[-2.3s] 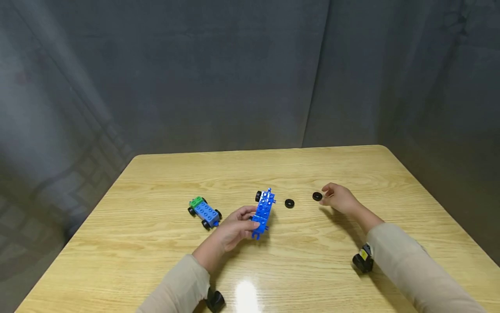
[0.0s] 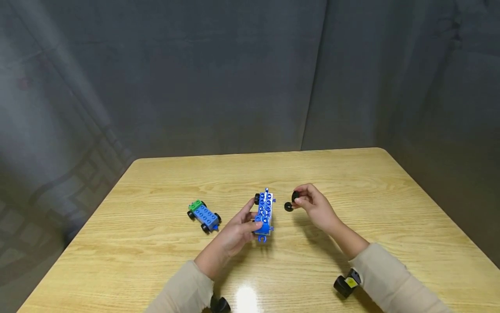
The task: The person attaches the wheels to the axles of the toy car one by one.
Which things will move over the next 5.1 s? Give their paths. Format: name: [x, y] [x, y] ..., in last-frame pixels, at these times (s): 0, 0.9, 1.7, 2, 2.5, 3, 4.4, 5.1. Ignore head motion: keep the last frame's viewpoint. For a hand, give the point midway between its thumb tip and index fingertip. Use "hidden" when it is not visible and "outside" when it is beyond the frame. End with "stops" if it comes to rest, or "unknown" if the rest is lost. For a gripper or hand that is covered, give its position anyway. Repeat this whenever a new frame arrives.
black toy wheel: [295, 197] [283, 201] [283, 200] [283, 200] [282, 200] [281, 200] [275, 198] [278, 197]
right hand: [299, 198] [287, 203] [286, 203] [286, 204] [285, 204] [283, 204] [277, 200] [279, 199]

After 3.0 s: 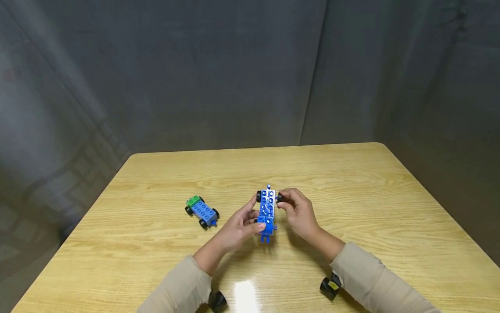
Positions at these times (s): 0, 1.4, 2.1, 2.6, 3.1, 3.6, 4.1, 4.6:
blue toy car chassis: [267, 212] [264, 212] [266, 210] [260, 205] [256, 203] [256, 201] stops
black toy wheel: [280, 197] [274, 194] [277, 193] [269, 189] [264, 188] [262, 185] stops
left hand: [263, 211] [260, 209] [262, 209] [255, 206] [252, 205] [252, 203] stops
right hand: [281, 200] [276, 197] [278, 195] [287, 195] [293, 197] [290, 200] [288, 206] [289, 206]

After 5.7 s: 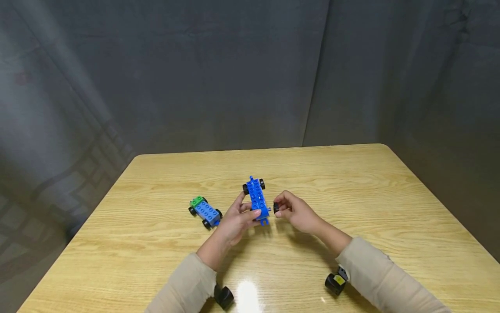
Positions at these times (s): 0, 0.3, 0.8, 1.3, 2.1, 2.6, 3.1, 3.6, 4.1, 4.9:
blue toy car chassis: [257, 200] [258, 201] [259, 200] [261, 195] [262, 196] [268, 195] [267, 202] [270, 212] [274, 218] [275, 210]
black toy wheel: [263, 183] [264, 185] [265, 185] [266, 179] [269, 179] [278, 180] [278, 189] [285, 204] [290, 215] [288, 217]
black toy wheel: [277, 208] [275, 209] [275, 209] [276, 206] [274, 207] [279, 207] [274, 216] [272, 228] [272, 234] [263, 221]
left hand: [254, 202] [255, 203] [257, 203] [259, 200] [258, 200] [264, 199] [262, 202] [266, 210] [271, 214] [268, 208]
right hand: [278, 211] [277, 212] [276, 212] [277, 208] [276, 210] [280, 211] [281, 213] [291, 200] [292, 208] [296, 214]

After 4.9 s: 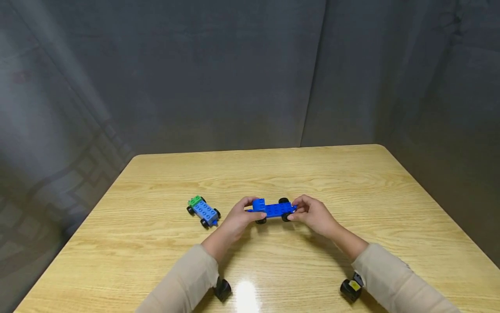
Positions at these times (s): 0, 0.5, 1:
black toy wheel: [286, 217] [285, 220] [280, 229]
right hand: [293, 213] [297, 216] [295, 229]

